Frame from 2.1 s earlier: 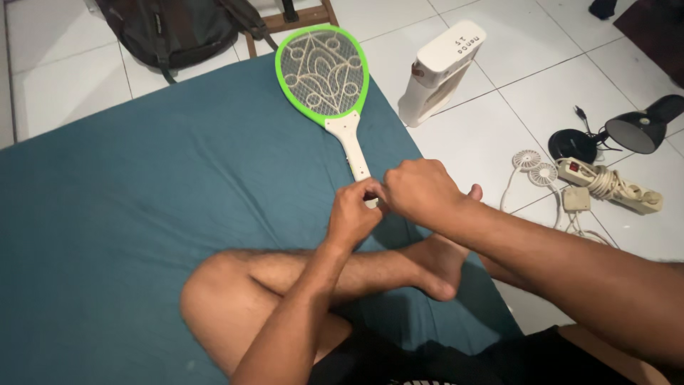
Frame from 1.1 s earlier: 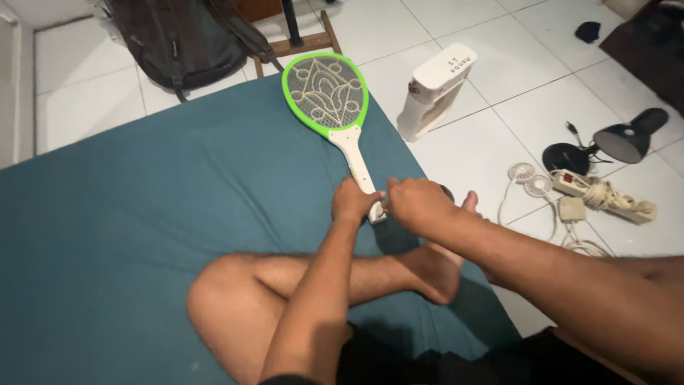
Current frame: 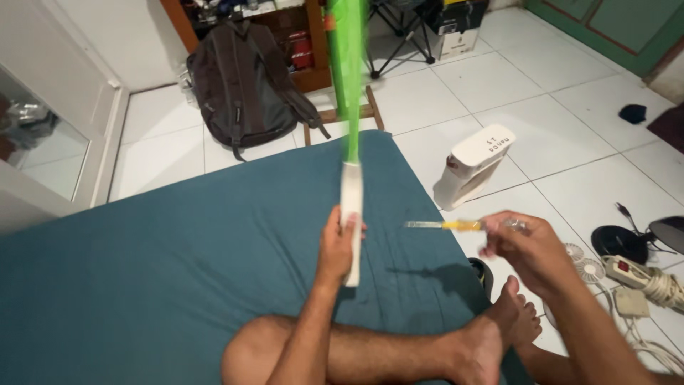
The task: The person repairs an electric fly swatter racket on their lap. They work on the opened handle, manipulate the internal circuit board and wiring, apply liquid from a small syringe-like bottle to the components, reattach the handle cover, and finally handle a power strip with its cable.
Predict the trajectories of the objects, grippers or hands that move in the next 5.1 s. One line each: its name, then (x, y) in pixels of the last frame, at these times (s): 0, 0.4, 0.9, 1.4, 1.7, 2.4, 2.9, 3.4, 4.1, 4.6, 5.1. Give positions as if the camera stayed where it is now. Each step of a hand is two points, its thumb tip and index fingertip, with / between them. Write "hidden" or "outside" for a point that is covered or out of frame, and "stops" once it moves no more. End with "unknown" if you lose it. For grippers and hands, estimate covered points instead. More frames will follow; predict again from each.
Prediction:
green and white fly swatter racket: (352, 144) (394, 167) (409, 175) (387, 169) (403, 177) (414, 172) (405, 174) (404, 167) (404, 163) (403, 162) (395, 162)
yellow and clear screwdriver: (462, 226) (450, 230) (446, 222) (444, 258) (419, 279) (423, 286) (422, 288) (410, 287) (412, 282) (411, 287) (406, 290)
left hand: (357, 212)/(358, 206) (382, 232)/(367, 209) (378, 242)/(394, 247) (355, 232)/(358, 244) (376, 246)/(372, 221) (385, 240)/(389, 226) (382, 238)/(388, 235) (378, 237)/(386, 226) (382, 237)/(384, 221) stops
right hand: (490, 222)/(481, 224) (452, 168)/(446, 168) (451, 165)/(451, 169) (432, 206)/(423, 207) (402, 231)/(392, 216) (401, 240)/(393, 227) (396, 239)/(388, 230) (390, 240)/(384, 228) (400, 238)/(387, 230) (398, 240)/(383, 230) (391, 245)/(380, 233)

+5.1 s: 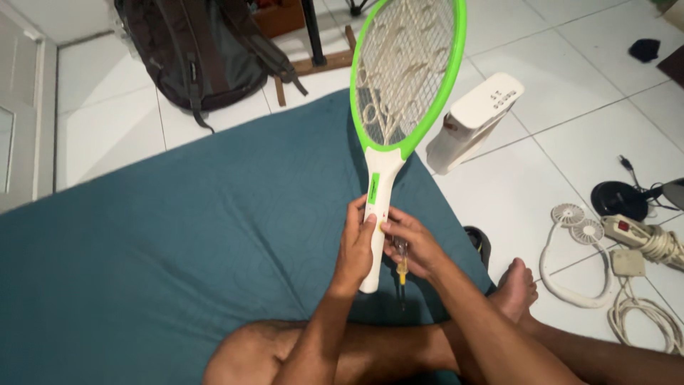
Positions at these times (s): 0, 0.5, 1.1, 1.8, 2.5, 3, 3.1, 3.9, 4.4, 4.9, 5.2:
green and white fly swatter racket: (388, 137) (379, 138) (337, 148) (248, 187) (283, 163) stops
yellow and clear screwdriver: (402, 272) (403, 263) (408, 244) (526, 239) (557, 309) (566, 305) (577, 301) (672, 276) (556, 266) (388, 252) (406, 256)
white power strip with cable: (652, 240) (652, 240) (652, 240) (652, 240) (652, 240) (652, 240) (652, 240) (651, 248) (519, 168) (354, 197) (371, 205)
left hand: (372, 215)/(371, 196) (375, 215)/(361, 194) (339, 223)/(329, 220) (232, 250)/(221, 230) (422, 227)/(431, 199) (454, 242)/(462, 226) (454, 243)/(462, 228) (457, 248)/(459, 242) (508, 225)/(498, 196) (345, 194)/(368, 198) (379, 214)/(389, 205)
right hand: (384, 224)/(371, 210) (381, 220)/(370, 205) (376, 193)/(372, 187) (532, 186)/(520, 185) (597, 264)/(612, 273) (607, 255)/(639, 266) (620, 252)/(653, 261) (612, 244)/(607, 236) (530, 174)/(539, 135) (366, 269)/(383, 257) (384, 275)/(390, 275)

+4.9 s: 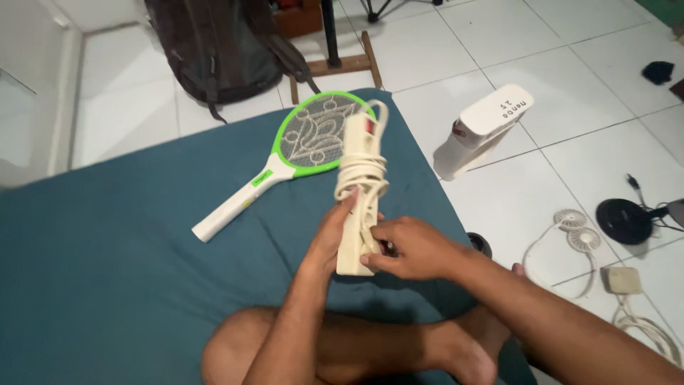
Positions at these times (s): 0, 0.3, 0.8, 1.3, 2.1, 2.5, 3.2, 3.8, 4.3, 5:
yellow and clear screwdriver: (389, 248) (406, 254) (477, 270) (430, 247) (489, 215) (524, 197) (441, 189) (408, 249) hidden hidden
white power strip with cable: (360, 192) (377, 202) (355, 185) (380, 202) (433, 262) (420, 180) (351, 184) (293, 184) (328, 201) (327, 189)
left hand: (351, 190)/(373, 196) (383, 211)/(393, 204) (336, 200)/(376, 192) (359, 204)/(394, 198) (343, 206)/(334, 197) (367, 208)/(396, 193) (340, 184)/(337, 165) (239, 184)/(267, 157) (273, 174)/(289, 161) (308, 185)/(282, 160)
right hand: (366, 263)/(384, 253) (384, 271)/(390, 272) (441, 231)/(433, 237) (399, 257)/(397, 239) (485, 298)/(476, 264) (481, 222)/(473, 189) (407, 195)/(402, 171) (387, 260)/(385, 254) (403, 215)/(382, 190) (357, 230)/(347, 231)

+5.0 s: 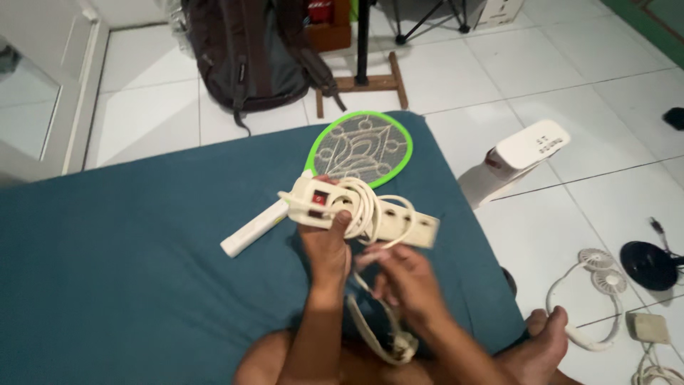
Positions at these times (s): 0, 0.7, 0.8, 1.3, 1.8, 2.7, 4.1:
white power strip with cable: (366, 214) (328, 214) (327, 211) (366, 236) (355, 226) (328, 228) (351, 227)
left hand: (347, 208)/(322, 180) (252, 210)/(276, 177) (247, 217)/(269, 184) (276, 200)/(306, 182) (260, 203)/(297, 180) (277, 200)/(283, 180) (279, 198)/(290, 178)
right hand: (388, 257)/(375, 255) (407, 262)/(402, 255) (397, 266)/(392, 254) (439, 255)/(436, 251) (479, 238)/(487, 214) (454, 354)/(441, 347) (502, 222)/(490, 221)

